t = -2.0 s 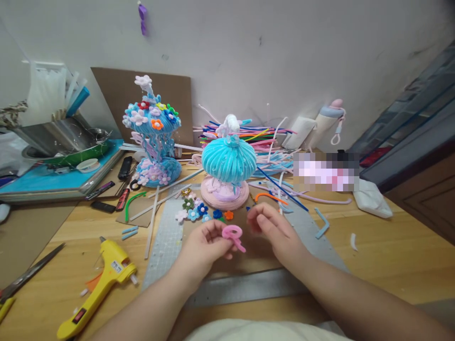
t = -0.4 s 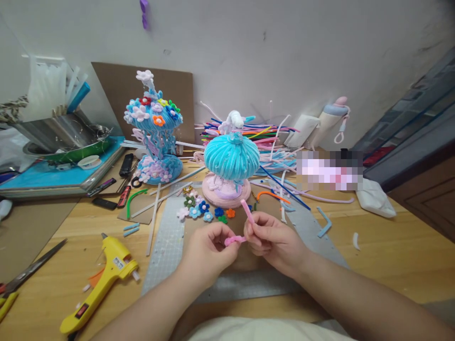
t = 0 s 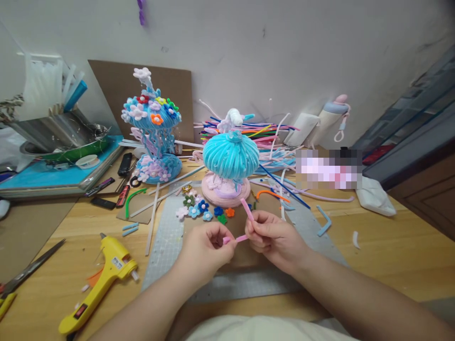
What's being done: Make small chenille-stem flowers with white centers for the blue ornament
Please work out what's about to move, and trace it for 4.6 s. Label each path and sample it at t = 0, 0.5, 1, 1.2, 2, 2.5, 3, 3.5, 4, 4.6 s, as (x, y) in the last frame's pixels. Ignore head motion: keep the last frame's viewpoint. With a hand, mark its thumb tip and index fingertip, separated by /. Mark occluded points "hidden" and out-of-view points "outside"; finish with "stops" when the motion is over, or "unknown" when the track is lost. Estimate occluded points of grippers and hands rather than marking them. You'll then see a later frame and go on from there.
pink chenille stem flower: (235, 240) (236, 239) (232, 242) (231, 237) (231, 236) (233, 231) (235, 246) (235, 248) (233, 247) (233, 240)
left hand: (239, 242)/(234, 246) (234, 243)/(234, 247) (245, 246)/(237, 246) (243, 239)/(235, 243) (235, 238)/(231, 245) (240, 234)/(236, 238) (235, 253)/(232, 257) (242, 255)/(230, 255) (248, 252)/(240, 252) (245, 242)/(234, 243)
right hand: (252, 224)/(254, 230) (272, 230)/(265, 217) (236, 249)/(226, 236) (239, 241)/(234, 240) (245, 242)/(254, 247) (254, 225)/(246, 230) (252, 230)/(255, 241) (258, 228)/(248, 222) (241, 252)/(228, 240) (236, 241)/(233, 237)

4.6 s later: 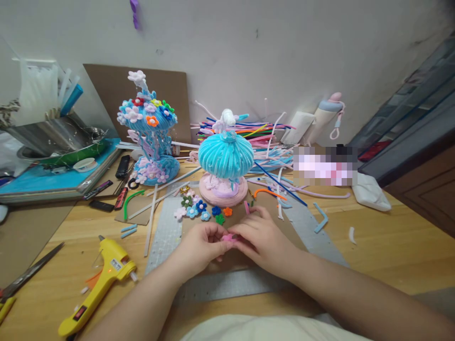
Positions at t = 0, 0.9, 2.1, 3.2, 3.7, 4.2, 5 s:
pink chenille stem flower: (230, 239) (229, 239) (228, 234) (230, 232) (235, 244) (229, 234) (237, 246)
left hand: (241, 240)/(231, 242) (234, 234)/(226, 246) (235, 230)/(229, 242) (236, 228)/(232, 245) (240, 246)/(239, 256) (237, 233)/(231, 249) (238, 247)/(239, 253)
right hand: (233, 240)/(230, 236) (238, 238)/(236, 243) (235, 237)/(233, 240) (242, 235)/(239, 241) (242, 244)/(250, 255) (242, 240)/(244, 246) (240, 242)/(247, 248)

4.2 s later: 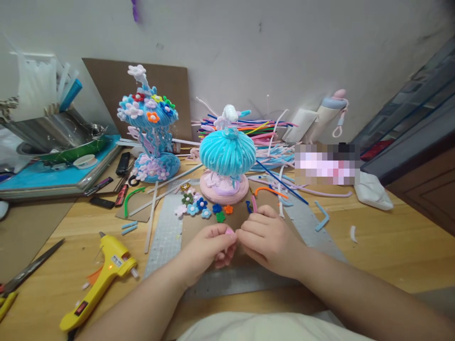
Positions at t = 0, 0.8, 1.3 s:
pink chenille stem flower: (230, 232) (238, 244) (233, 234)
left hand: (238, 231)/(232, 246) (239, 245)/(240, 251) (236, 232)/(229, 244)

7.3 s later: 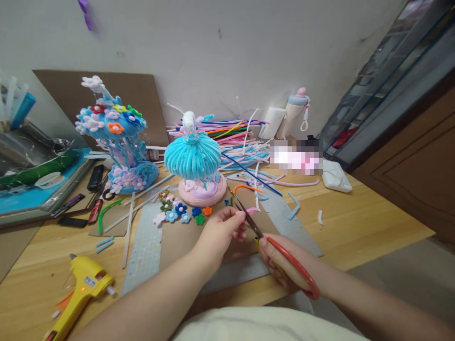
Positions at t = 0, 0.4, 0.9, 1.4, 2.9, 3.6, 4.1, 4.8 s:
pink chenille stem flower: (245, 215) (244, 212) (246, 213) (206, 229) (198, 234) (200, 238) stops
scissors with red and yellow handles: (269, 244) (263, 230) (266, 219) (260, 201) (246, 201) stops
left hand: (248, 213)/(244, 220) (245, 204)/(250, 208) (247, 205)/(246, 211) (213, 229)/(212, 227) (199, 229)/(200, 232) (195, 230)/(200, 233) (200, 236)/(201, 238) (201, 232)/(201, 235)
right hand: (253, 235)/(260, 259) (253, 221)/(266, 255) (253, 208)/(265, 230) (257, 207)/(265, 204) (201, 233)/(199, 240) (200, 234)/(201, 239) (202, 235)/(203, 240) (204, 237)/(201, 242)

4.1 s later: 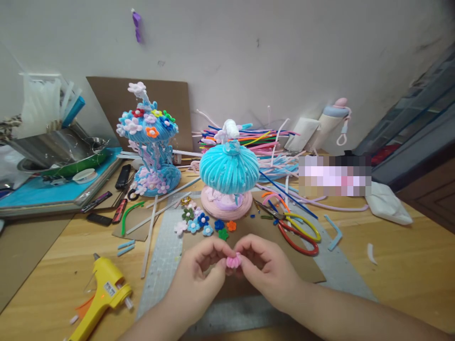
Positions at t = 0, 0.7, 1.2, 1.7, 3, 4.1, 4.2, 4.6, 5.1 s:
pink chenille stem flower: (234, 261) (230, 259) (231, 254) (232, 256) (232, 252) (235, 254) (237, 248) (230, 253) (230, 253)
left hand: (234, 259)/(235, 261) (234, 254)/(233, 256) (230, 253)/(236, 259) (229, 255)/(231, 260) (228, 255)/(230, 258) (236, 255)/(235, 253) (235, 251)/(234, 248) (235, 249)/(232, 254) (240, 251)/(233, 261)
right hand: (234, 257)/(234, 262) (237, 260)/(233, 265) (234, 253)/(232, 259) (235, 256)/(234, 263) (238, 252)/(232, 252) (240, 255)/(237, 258) (242, 253)/(239, 257) (239, 259)/(231, 257) (239, 261)/(236, 265)

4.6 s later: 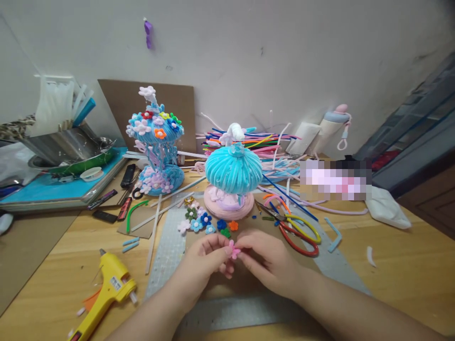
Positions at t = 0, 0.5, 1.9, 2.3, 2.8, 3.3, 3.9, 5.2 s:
right hand: (242, 255)/(234, 254) (241, 258)/(238, 262) (241, 251)/(235, 251) (240, 255)/(235, 257) (238, 253)/(237, 261) (235, 241)/(236, 244) (241, 253)/(234, 254) (246, 248)/(233, 250)

